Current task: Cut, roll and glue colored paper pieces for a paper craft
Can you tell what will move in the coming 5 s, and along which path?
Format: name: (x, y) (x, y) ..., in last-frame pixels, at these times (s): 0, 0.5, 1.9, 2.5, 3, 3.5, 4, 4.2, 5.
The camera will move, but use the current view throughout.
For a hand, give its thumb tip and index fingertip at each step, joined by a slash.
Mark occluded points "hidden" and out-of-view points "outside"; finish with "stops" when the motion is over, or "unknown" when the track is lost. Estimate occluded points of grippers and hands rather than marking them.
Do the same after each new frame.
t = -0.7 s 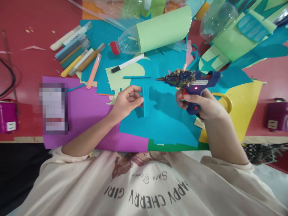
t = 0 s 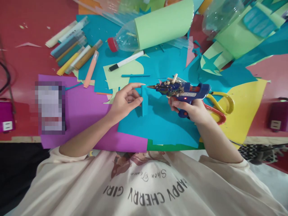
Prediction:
dark blue hot glue gun: (184, 94) (183, 94) (179, 96) (176, 98) (175, 99) (174, 100) (173, 100) (173, 100) (236, 99)
rolled teal paper tube: (144, 101) (145, 101) (142, 98) (141, 94) (138, 91) (135, 87) (131, 84) (130, 83) (129, 82)
left hand: (144, 100)/(143, 88) (144, 100)/(144, 88) (143, 96)/(141, 84) (139, 93)/(138, 81) (136, 90)/(133, 77) (134, 87)/(129, 73) (128, 85)/(121, 70) (125, 83)/(119, 69) (124, 84)/(117, 69)
right hand: (170, 103)/(174, 105) (169, 102)/(173, 104) (166, 106)/(171, 107) (164, 107)/(171, 108) (165, 109)/(169, 108) (164, 109)/(168, 108) (164, 109)/(168, 109) (163, 110)/(168, 110) (225, 97)/(227, 103)

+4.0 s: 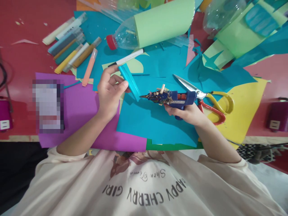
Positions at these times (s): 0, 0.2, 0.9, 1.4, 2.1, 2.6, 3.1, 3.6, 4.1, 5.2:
dark blue hot glue gun: (173, 100) (173, 100) (236, 99) (245, 96) stops
rolled teal paper tube: (130, 83) (129, 82) (128, 81) (132, 84) (139, 92) (145, 96) (148, 101) stops
left hand: (127, 84)/(120, 68) (124, 82)/(118, 67) (123, 83)/(116, 67) (129, 86)/(122, 72) (139, 93)/(129, 86) (141, 99)/(138, 89) (142, 103)/(144, 93) (144, 103)/(145, 90) (145, 102)/(144, 85) (146, 103)/(145, 105)
right hand: (163, 109)/(168, 109) (163, 109)/(168, 109) (224, 96)/(227, 102) unknown

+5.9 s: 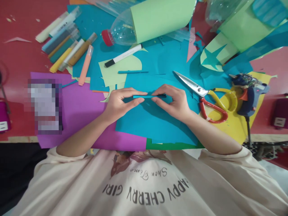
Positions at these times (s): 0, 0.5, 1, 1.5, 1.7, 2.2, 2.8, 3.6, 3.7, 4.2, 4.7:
left hand: (145, 100)/(147, 96) (145, 101)/(147, 98) (145, 101)/(147, 95) (143, 101)/(145, 94) (143, 100)/(145, 94) (145, 98)/(145, 95) (144, 98)/(146, 94) (144, 96)/(144, 93) (144, 96)/(144, 93) (142, 93)/(143, 91) (143, 91)/(142, 90)
right hand: (151, 99)/(150, 100) (150, 100)/(149, 100) (152, 101)/(148, 96) (155, 104)/(146, 97) (155, 103)/(146, 97) (154, 102)/(146, 98) (153, 103)/(146, 99) (155, 100)/(147, 95) (154, 100)/(147, 95) (154, 100)/(148, 94) (164, 94)/(151, 91)

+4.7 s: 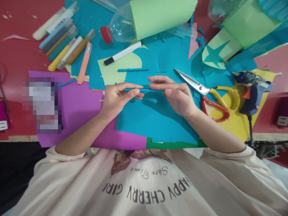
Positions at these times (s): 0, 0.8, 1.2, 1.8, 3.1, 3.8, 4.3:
rolled teal paper tube: (145, 91) (144, 91) (143, 90) (147, 95) (143, 89) (142, 97) (142, 97)
white marker with black cap: (123, 53) (123, 53) (123, 53) (123, 53) (123, 53) (120, 46) (120, 46)
left hand: (143, 89)/(142, 88) (141, 90)/(141, 88) (140, 88)/(141, 87) (144, 96)/(145, 93) (136, 82)/(130, 85) (119, 78)/(116, 59) (111, 67)/(102, 53)
right hand: (164, 92)/(151, 89) (169, 78)/(150, 90) (165, 77)/(150, 84) (169, 83)/(156, 89) (157, 85)/(161, 86) (149, 98)/(146, 96) (150, 97)/(146, 97)

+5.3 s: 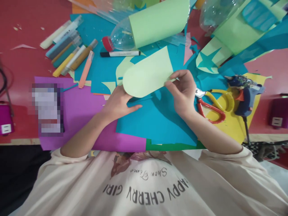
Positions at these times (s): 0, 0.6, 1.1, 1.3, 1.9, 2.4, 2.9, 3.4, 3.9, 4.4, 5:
dark blue hot glue gun: (245, 94) (245, 94) (245, 94) (245, 94) (249, 92) (248, 92) (188, 100) (171, 107) (170, 106) (170, 106) (174, 106)
rolled teal paper tube: (137, 100) (120, 85) (120, 81) stops
light green arch-shaped paper piece: (148, 73) (153, 98) (144, 103) (145, 102) (145, 103) (148, 103) (149, 105) stops
left hand: (141, 105)/(139, 97) (124, 85)/(120, 86) (145, 101)/(150, 101) (146, 98)/(147, 101) (146, 98)/(151, 97) (148, 98)/(153, 98) (150, 101)/(154, 100) (151, 102)/(152, 105) (151, 101)/(151, 104) (151, 102)/(151, 105) (150, 101)/(153, 104)
right hand: (165, 83)/(166, 80) (169, 86)/(167, 87) (160, 92)/(155, 93) (185, 94)/(186, 79) (242, 102)/(246, 101) (221, 108)/(223, 102) (178, 116)/(179, 120) (157, 117)/(159, 123) (157, 117)/(159, 123) (157, 117)/(159, 122) (161, 117)/(163, 122)

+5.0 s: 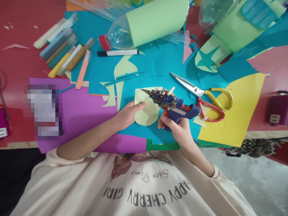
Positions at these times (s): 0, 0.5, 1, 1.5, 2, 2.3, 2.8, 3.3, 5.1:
dark blue hot glue gun: (174, 106) (177, 106) (180, 106) (189, 105) (195, 106) (197, 106) (181, 105) (184, 105) (245, 95)
right hand: (161, 117)/(163, 122) (163, 117)/(165, 122) (166, 117)/(168, 121) (172, 116)/(174, 119) (178, 116)/(180, 119) (178, 116)/(181, 120) (167, 116)/(170, 122) (169, 116)/(171, 121) (254, 91)/(241, 98)

